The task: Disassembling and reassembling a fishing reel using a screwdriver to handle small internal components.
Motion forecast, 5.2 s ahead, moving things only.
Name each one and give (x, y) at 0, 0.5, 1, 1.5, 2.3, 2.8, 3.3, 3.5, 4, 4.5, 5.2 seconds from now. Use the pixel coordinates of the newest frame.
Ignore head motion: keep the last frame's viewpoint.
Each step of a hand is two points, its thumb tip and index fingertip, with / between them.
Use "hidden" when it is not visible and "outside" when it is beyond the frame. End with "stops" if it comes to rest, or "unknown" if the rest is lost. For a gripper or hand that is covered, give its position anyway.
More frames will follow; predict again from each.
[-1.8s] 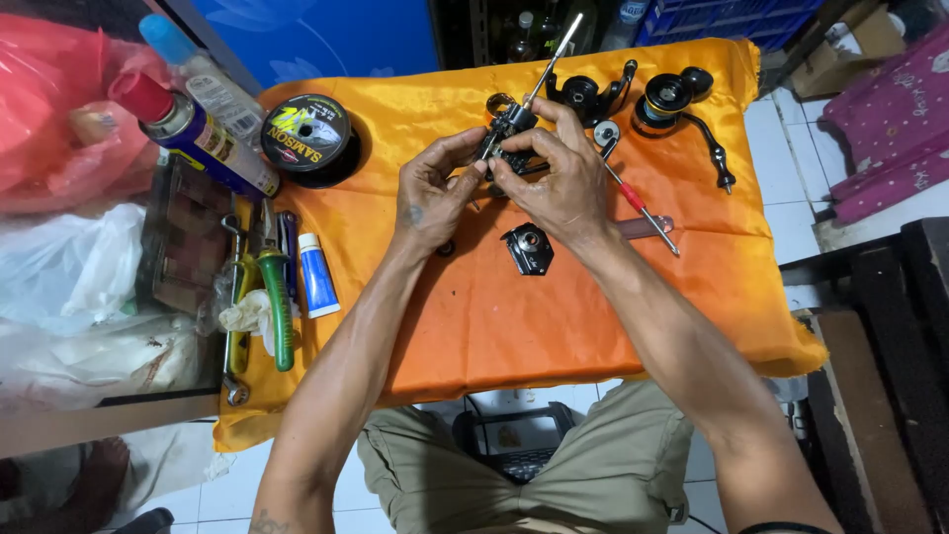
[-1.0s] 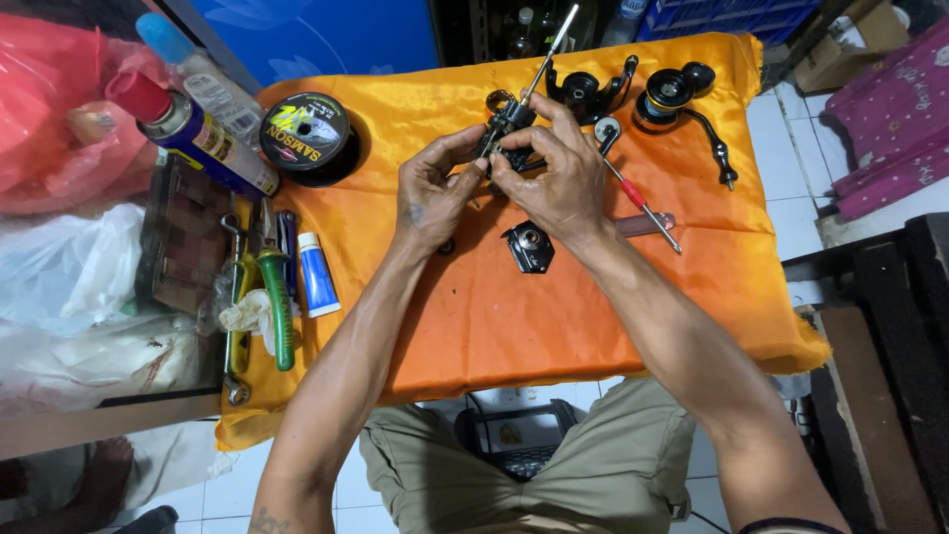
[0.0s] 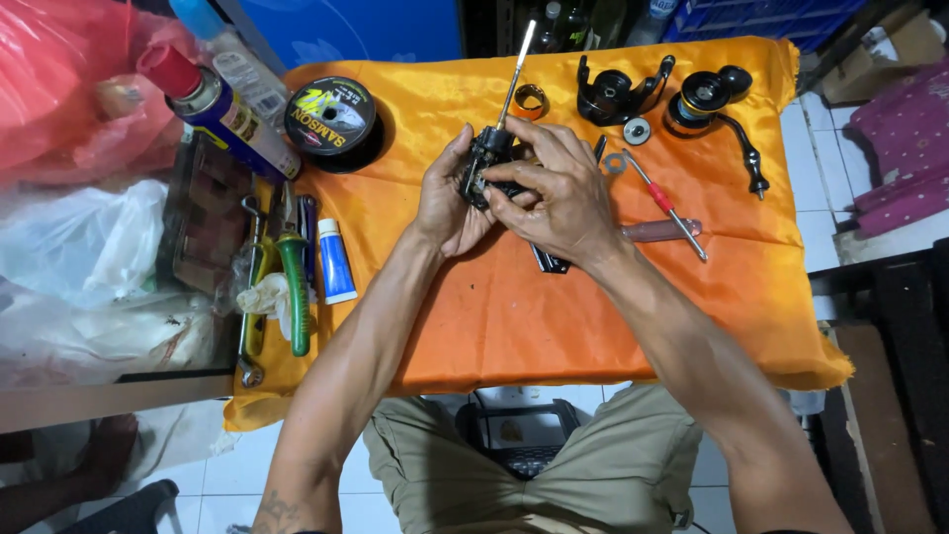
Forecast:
black fishing reel body with metal shaft: (486, 166) (487, 167) (487, 168) (484, 168) (485, 167) (505, 131) (512, 140) (530, 159) stops
left hand: (468, 121)/(528, 131) (469, 129)/(524, 132) (466, 133)/(521, 131) (460, 129)/(516, 122) (445, 122)/(520, 123) (500, 159)/(496, 99) (497, 159)/(500, 108) (515, 173)/(534, 117) (515, 181)/(541, 122) (516, 179)/(543, 123) (522, 185)/(537, 117)
right hand: (491, 188)/(488, 173) (493, 187)/(489, 177) (491, 184)/(488, 175) (489, 187)/(486, 163) (561, 123)/(584, 74) (595, 104)/(627, 64) (661, 84)/(613, 76) (650, 65)/(634, 46) (635, 72)/(631, 47) (618, 83)/(615, 79) (623, 81)/(617, 72)

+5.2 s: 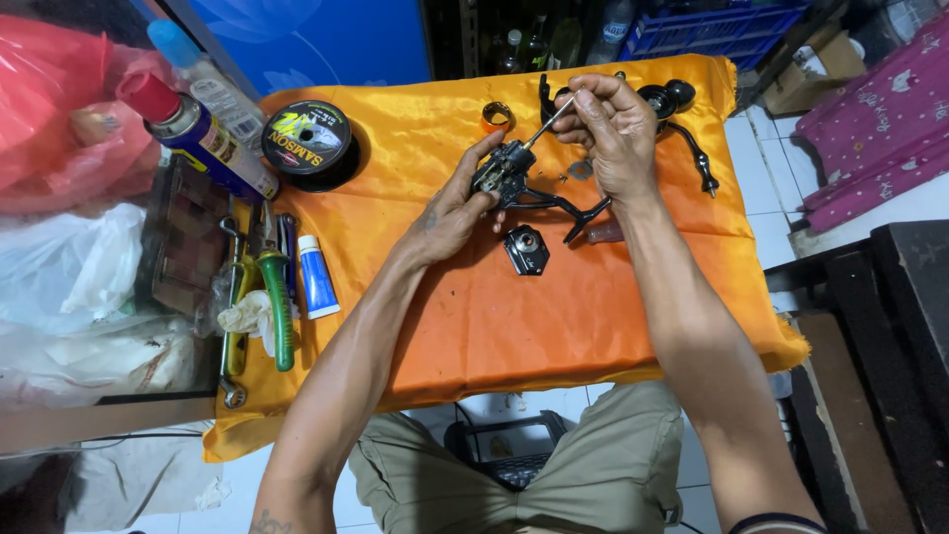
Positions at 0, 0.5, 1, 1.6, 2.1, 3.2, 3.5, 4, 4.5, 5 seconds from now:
black fishing reel body with metal shaft: (506, 172) (501, 160) (497, 160) (496, 159) (495, 154) (489, 154) stops
left hand: (494, 194)/(503, 131) (493, 172)/(494, 124) (489, 169)/(490, 125) (487, 167)/(485, 122) (475, 160)/(479, 115) (470, 158)/(484, 143) stops

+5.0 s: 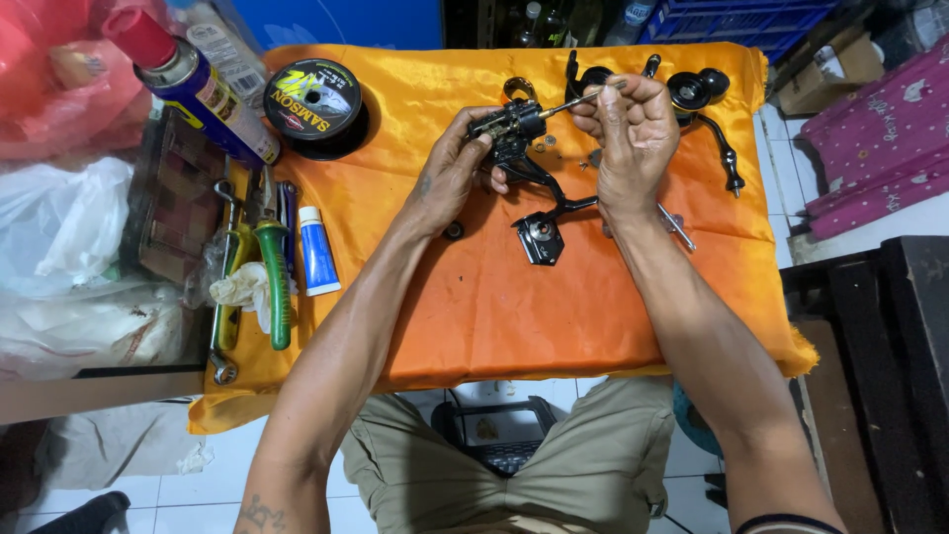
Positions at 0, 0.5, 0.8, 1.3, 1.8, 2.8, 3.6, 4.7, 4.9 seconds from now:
right hand: (607, 90)/(616, 86) (610, 91)/(624, 92) (609, 81)/(617, 80) (605, 80)/(614, 84) (600, 84)/(592, 82) (591, 91)/(591, 88) (605, 86)/(606, 84) (595, 91)/(598, 89) (597, 89)/(600, 89)

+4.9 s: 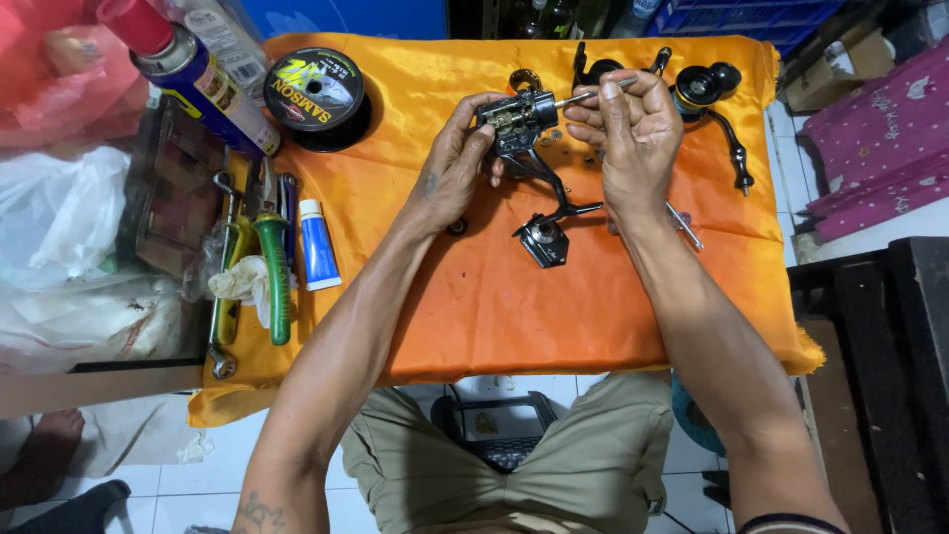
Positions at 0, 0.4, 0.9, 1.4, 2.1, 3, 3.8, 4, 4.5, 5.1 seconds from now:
right hand: (605, 83)/(607, 83) (601, 89)/(604, 87) (599, 88)/(598, 85) (603, 87)/(596, 78) (602, 89)/(612, 54) (611, 85)/(619, 51) (606, 86)/(610, 59) (601, 85)/(605, 67) (603, 85)/(606, 76) (605, 86)/(607, 80)

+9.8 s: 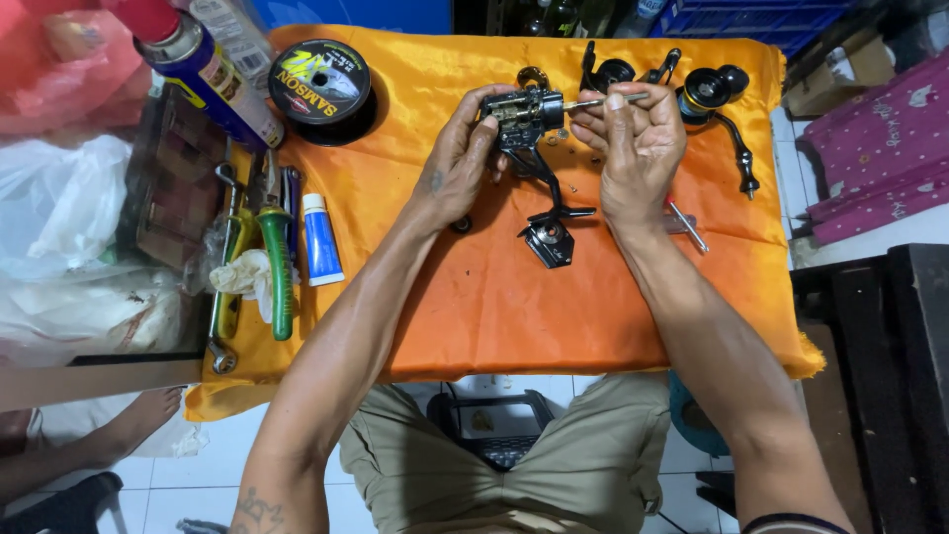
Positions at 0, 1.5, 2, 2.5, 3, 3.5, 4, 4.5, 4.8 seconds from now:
black fishing reel body with metal shaft: (519, 120) (507, 160) (505, 163) (503, 159) (507, 157) (531, 128) (530, 127) (526, 116) (525, 113)
left hand: (495, 117)/(516, 92) (489, 105)/(542, 137) (486, 109)/(546, 141) (480, 103)/(542, 136) (481, 100)/(545, 141) (500, 134)/(526, 104) (507, 130)/(525, 115) (503, 118)/(519, 100) (496, 115)/(510, 93)
right hand: (612, 95)/(621, 93) (591, 93)/(594, 92) (584, 97)/(582, 96) (586, 95)/(581, 90) (581, 96)/(582, 99) (623, 75)/(617, 80) (623, 80)/(609, 79) (616, 91)/(603, 88) (623, 94)/(610, 90)

